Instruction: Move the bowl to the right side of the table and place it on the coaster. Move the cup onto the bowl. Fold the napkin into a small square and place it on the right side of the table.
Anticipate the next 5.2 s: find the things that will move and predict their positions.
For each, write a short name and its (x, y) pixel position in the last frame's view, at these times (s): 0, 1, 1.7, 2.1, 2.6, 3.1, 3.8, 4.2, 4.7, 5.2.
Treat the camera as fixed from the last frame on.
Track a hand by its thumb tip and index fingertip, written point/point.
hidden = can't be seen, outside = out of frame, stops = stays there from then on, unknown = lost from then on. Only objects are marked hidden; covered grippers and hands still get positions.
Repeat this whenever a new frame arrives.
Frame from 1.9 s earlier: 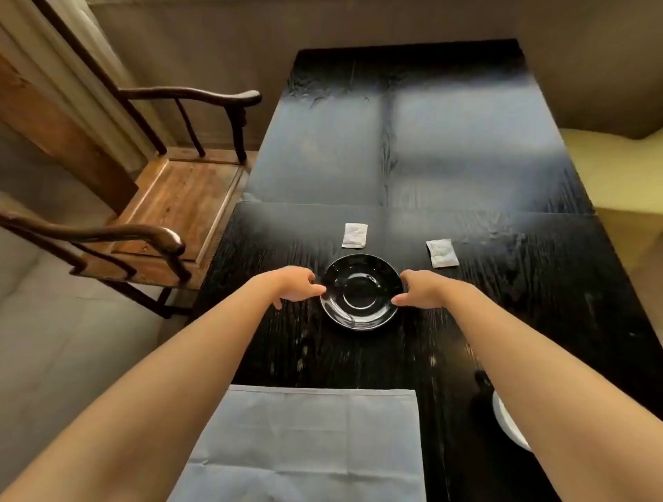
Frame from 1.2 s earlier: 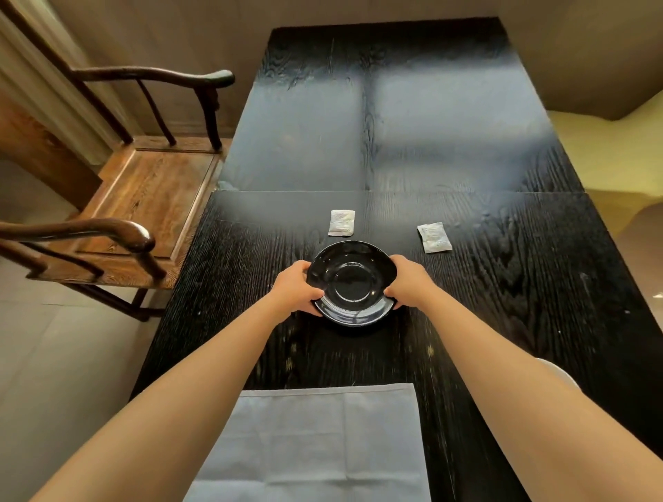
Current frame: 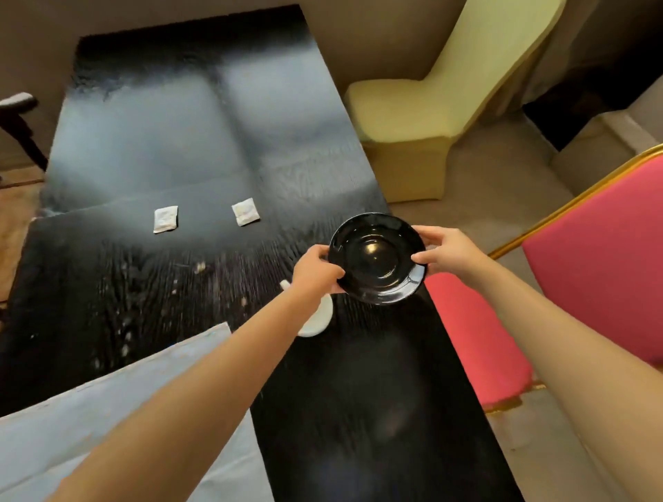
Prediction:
black glossy saucer: (377, 258) (394, 347) (390, 352) stops
white cup: (315, 314) (315, 314) (315, 314) (306, 308) (317, 303) (386, 322) (398, 340) stops
left hand: (340, 275)/(337, 252) (372, 376)/(356, 356) (316, 356)/(287, 338) (312, 338)/(288, 301) (319, 336)/(298, 295) (388, 356)/(371, 309) (405, 374)/(389, 329) (387, 370)/(361, 313) (317, 316)/(306, 301) (147, 436)/(148, 406)
right hand: (418, 262)/(403, 229) (427, 330)/(408, 306) (384, 301)/(372, 276) (331, 325)/(307, 287) (338, 327)/(319, 284) (408, 351)/(390, 300) (419, 370)/(402, 319) (425, 370)/(405, 321) (412, 320)/(417, 300) (232, 433)/(274, 384)

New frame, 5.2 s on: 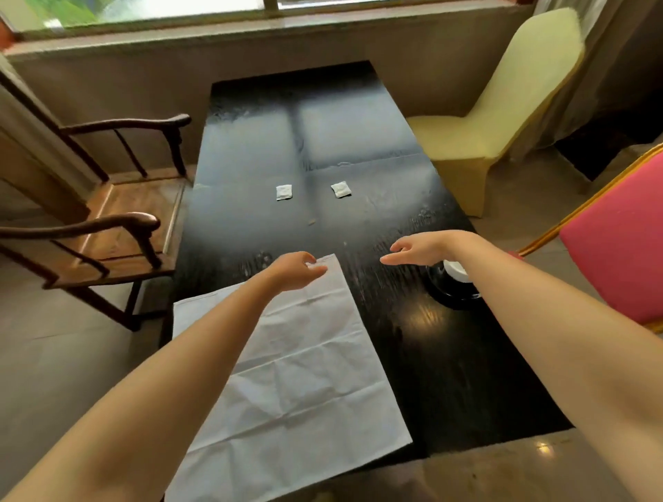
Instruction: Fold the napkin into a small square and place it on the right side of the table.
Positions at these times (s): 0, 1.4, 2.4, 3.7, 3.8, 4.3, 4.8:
white cloth napkin: (285, 373) (285, 373) (274, 314) (281, 307) (282, 308) (278, 309) (280, 301)
left hand: (325, 266)/(314, 263) (283, 400)/(263, 367) (206, 391)/(211, 384) (190, 278)/(191, 274) (190, 278)/(189, 275) (190, 277)/(189, 282) (193, 280)/(193, 275)
right hand: (380, 259)/(391, 257) (310, 393)/(304, 351) (344, 340)/(340, 338) (329, 242)/(336, 233) (329, 242)/(334, 234) (325, 235)/(327, 237) (328, 231)/(330, 233)

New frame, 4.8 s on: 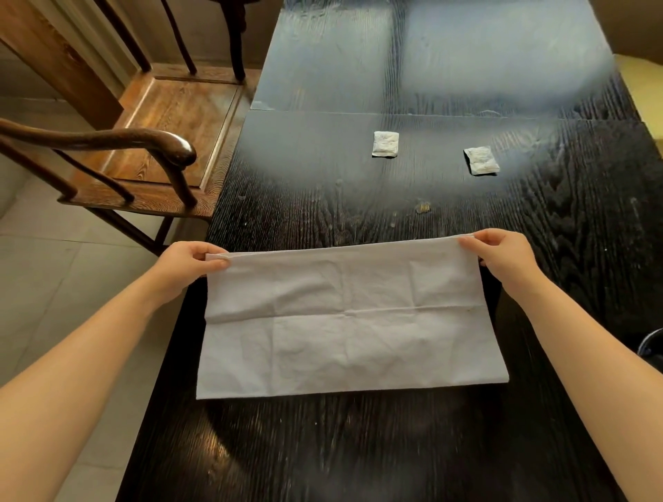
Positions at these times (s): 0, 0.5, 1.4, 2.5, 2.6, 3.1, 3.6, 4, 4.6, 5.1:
white cloth napkin: (347, 316) (350, 297) (357, 226) (354, 251) (352, 251) (352, 251) (352, 251) (352, 251) (354, 252) (355, 229)
left hand: (230, 264)/(231, 256) (230, 236)/(234, 229) (129, 181)/(140, 168) (240, 196)/(234, 171) (286, 204)/(281, 177) (288, 220)/(275, 198) (284, 261)/(268, 233) (259, 262)/(242, 234) (235, 303)/(251, 272) (226, 247)/(230, 243)
right hand: (458, 235)/(461, 241) (467, 224)/(465, 224) (625, 184)/(606, 175) (457, 191)/(468, 183) (396, 200)/(406, 182) (402, 228)/(418, 203) (322, 264)/(330, 232) (413, 275)/(428, 239) (454, 302)/(446, 272) (481, 238)/(481, 244)

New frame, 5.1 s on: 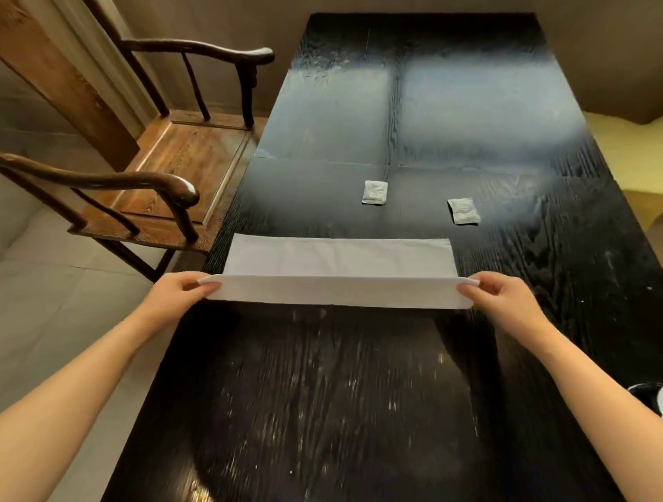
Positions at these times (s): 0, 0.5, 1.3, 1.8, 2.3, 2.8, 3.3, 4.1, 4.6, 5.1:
white cloth napkin: (340, 273) (339, 259) (338, 260) (339, 261) (336, 263) (336, 263) (339, 262) (345, 254) (357, 277) (359, 281)
left hand: (217, 285)/(222, 281) (238, 228)/(236, 240) (239, 235)/(232, 242) (238, 234)/(233, 241) (305, 250)/(302, 227) (286, 261)/(267, 231) (273, 284)/(279, 250) (226, 231)/(236, 236) (247, 254)/(247, 267) (344, 282)/(341, 252)
right hand: (458, 286)/(458, 292) (448, 235)/(452, 243) (448, 238)/(455, 245) (450, 241)/(458, 247) (331, 252)/(337, 227) (386, 261)/(396, 233) (430, 285)/(419, 257) (470, 229)/(467, 239) (468, 253)/(478, 262) (471, 265)/(473, 257)

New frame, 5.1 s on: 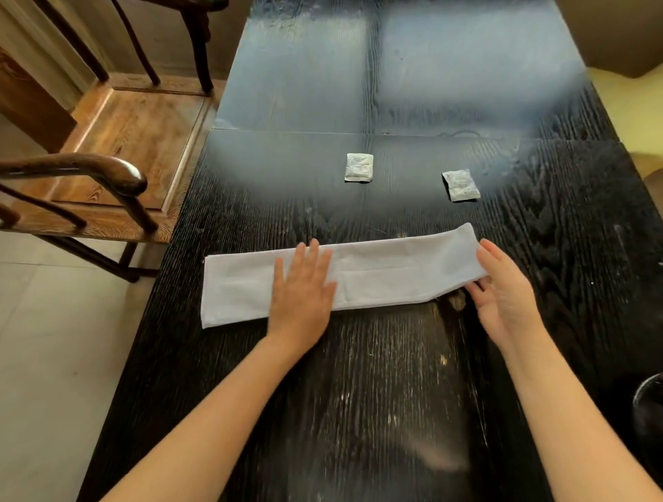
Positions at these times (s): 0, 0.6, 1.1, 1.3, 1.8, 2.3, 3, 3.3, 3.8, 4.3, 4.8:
white cloth napkin: (347, 275) (316, 281) (310, 280) (310, 280) (310, 280) (311, 279) (343, 278) (347, 276) (343, 286) (336, 294) (334, 294)
left hand: (329, 279)/(324, 243) (337, 285)/(327, 249) (333, 285)/(325, 249) (347, 275)/(344, 238) (356, 285)/(349, 247) (237, 292)/(192, 268) (305, 261)/(302, 238) (349, 281)/(331, 258) (344, 296)/(329, 266) (343, 311)/(325, 278) (295, 291)/(280, 286)
right hand: (475, 252)/(475, 241) (369, 288)/(366, 257) (353, 296)/(351, 268) (386, 266)/(383, 238) (373, 287)/(378, 238) (368, 290)/(363, 246) (367, 289)/(362, 247) (368, 289)/(363, 247) (358, 305)/(367, 263) (348, 284)/(328, 258) (342, 298)/(329, 259)

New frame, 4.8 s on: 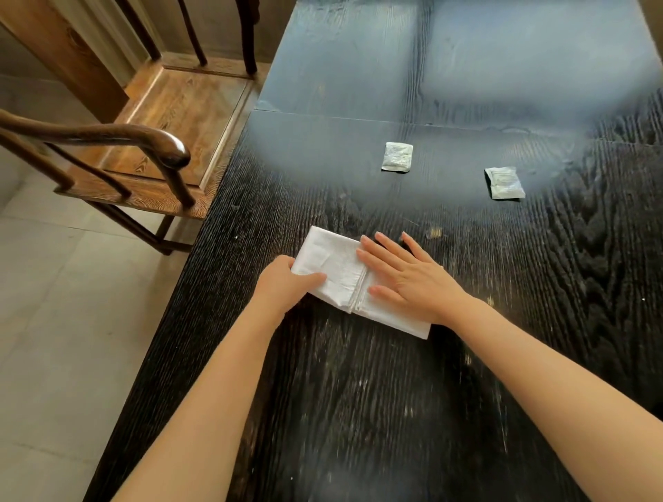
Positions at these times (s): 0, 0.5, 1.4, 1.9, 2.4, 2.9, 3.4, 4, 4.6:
white cloth napkin: (360, 282) (373, 279) (405, 287) (412, 294) (406, 294) (407, 296) (540, 287) hidden outside
left hand: (323, 274)/(308, 268) (342, 272)/(332, 249) (422, 331)/(429, 296) (403, 297)/(413, 270) (393, 280)/(388, 241) (425, 261)/(419, 265) (523, 205)/(536, 225) unknown
right hand: (369, 285)/(358, 246) (394, 313)/(416, 253) (444, 268)/(441, 260) (430, 273)/(430, 250) (417, 296)/(446, 257) (420, 296)/(452, 258) (628, 235)/(588, 286) unknown

